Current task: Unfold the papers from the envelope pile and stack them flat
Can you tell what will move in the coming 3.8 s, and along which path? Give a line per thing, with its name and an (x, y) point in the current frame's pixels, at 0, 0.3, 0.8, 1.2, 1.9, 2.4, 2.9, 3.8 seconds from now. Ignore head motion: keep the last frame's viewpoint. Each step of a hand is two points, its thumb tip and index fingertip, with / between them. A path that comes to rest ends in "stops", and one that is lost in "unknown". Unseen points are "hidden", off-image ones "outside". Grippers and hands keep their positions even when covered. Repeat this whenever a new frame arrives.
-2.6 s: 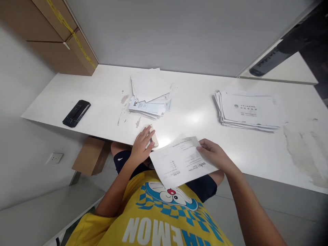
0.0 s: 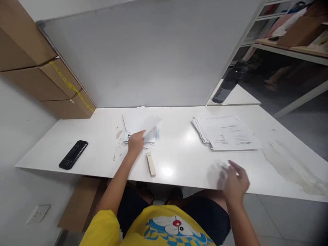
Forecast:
white papers with round stamp: (149, 128) (185, 152) (214, 162) (179, 168) (201, 180) (207, 166) (204, 164) (176, 196)
left hand: (152, 141)/(155, 137) (181, 182)/(183, 168) (141, 131)/(143, 134) (157, 157)/(159, 165) (178, 164)/(180, 154) (180, 165)/(167, 150) (176, 163)/(170, 151) (150, 190)/(148, 182)
right hand: (217, 163)/(213, 157) (187, 164)/(186, 156) (211, 184)/(205, 173) (205, 199)/(192, 183) (207, 195)/(205, 187) (231, 179)/(228, 179) (223, 167)/(223, 162) (199, 196)/(193, 191)

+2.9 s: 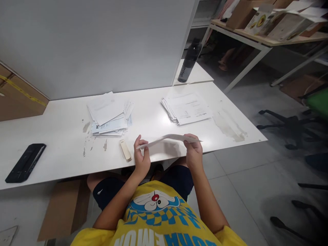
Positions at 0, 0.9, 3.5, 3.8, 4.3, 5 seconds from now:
white papers with round stamp: (168, 139) (149, 174) hidden (187, 107) stops
white papers with lines and QR code: hidden hidden (107, 109) (107, 109) (106, 109) (156, 133)
left hand: (146, 145)/(140, 135) (126, 176)/(124, 169) (132, 168)/(129, 161) (131, 170)/(125, 162) (112, 121)/(107, 114) (127, 127)/(128, 124)
right hand: (184, 138)/(184, 135) (169, 167)/(165, 165) unknown

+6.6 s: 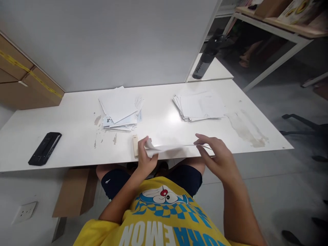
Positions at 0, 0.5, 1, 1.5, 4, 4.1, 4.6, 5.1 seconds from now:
white papers with lines and QR code: (177, 149) (183, 145) (181, 138) (159, 166) (202, 103) stops
white papers with printed columns: hidden hidden hidden hidden (136, 116) (139, 128) (160, 135) (161, 133)
left hand: (158, 148)/(149, 137) (159, 146)/(160, 146) (160, 147)/(158, 142) (133, 167)/(127, 156) (122, 132)/(125, 129) (128, 135)/(132, 134) (125, 119)/(125, 114) (135, 131)/(137, 126)
right hand: (199, 146)/(197, 133) (202, 143)/(212, 131) (198, 143)/(200, 138) (177, 164)/(174, 165) (208, 127)/(210, 124) (191, 134)/(191, 128) (171, 140)/(171, 136) (171, 139)/(170, 134)

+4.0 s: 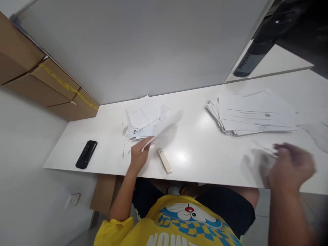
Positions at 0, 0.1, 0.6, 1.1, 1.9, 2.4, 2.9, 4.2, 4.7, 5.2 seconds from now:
white papers with printed columns: (164, 128) (168, 142) (192, 151) (194, 149) (238, 162) (224, 184) (198, 187) (213, 164) (233, 141) (255, 114)
stamped printed papers: hidden hidden hidden hidden hidden hidden hidden (145, 120) (145, 124) (167, 143)
left hand: (149, 145)/(152, 142) (156, 150)/(159, 148) (152, 131)/(152, 125) (163, 145)/(164, 138) (201, 155)/(193, 138) (180, 181)/(179, 168) (161, 183)/(162, 176) (164, 178)/(167, 167) (148, 132)/(143, 123) (163, 147)/(166, 140)
right hand: (271, 147)/(273, 141) (242, 157)/(240, 146) (209, 160)/(207, 152) (209, 159)/(206, 150) (271, 178)/(266, 168) (259, 194)/(248, 187) (229, 186)/(223, 184) (254, 161)/(249, 160) unknown

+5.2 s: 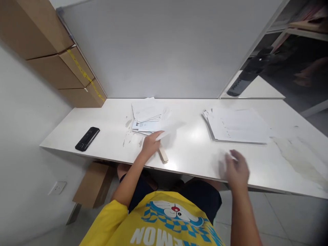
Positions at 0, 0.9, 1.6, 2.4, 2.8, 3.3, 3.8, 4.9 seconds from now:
stamped printed papers: (168, 130) (191, 144) (215, 150) (211, 167) (187, 171) (189, 170) hidden (242, 124)
left hand: (162, 136)/(165, 132) (148, 113)/(148, 117) (195, 148)/(198, 141) (182, 160)/(178, 153) (164, 152)/(165, 143) (165, 155)/(166, 142) (164, 149)/(166, 137) unknown

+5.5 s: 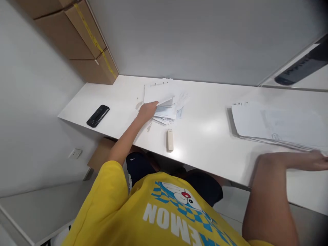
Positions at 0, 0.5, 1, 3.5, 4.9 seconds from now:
white papers with printed table: (162, 98) (176, 117) (174, 123) (152, 158) (191, 172)
left hand: (156, 109)/(159, 106) (158, 116)/(165, 115) (145, 126)/(148, 123) (125, 161)/(125, 150) (163, 142)/(169, 134)

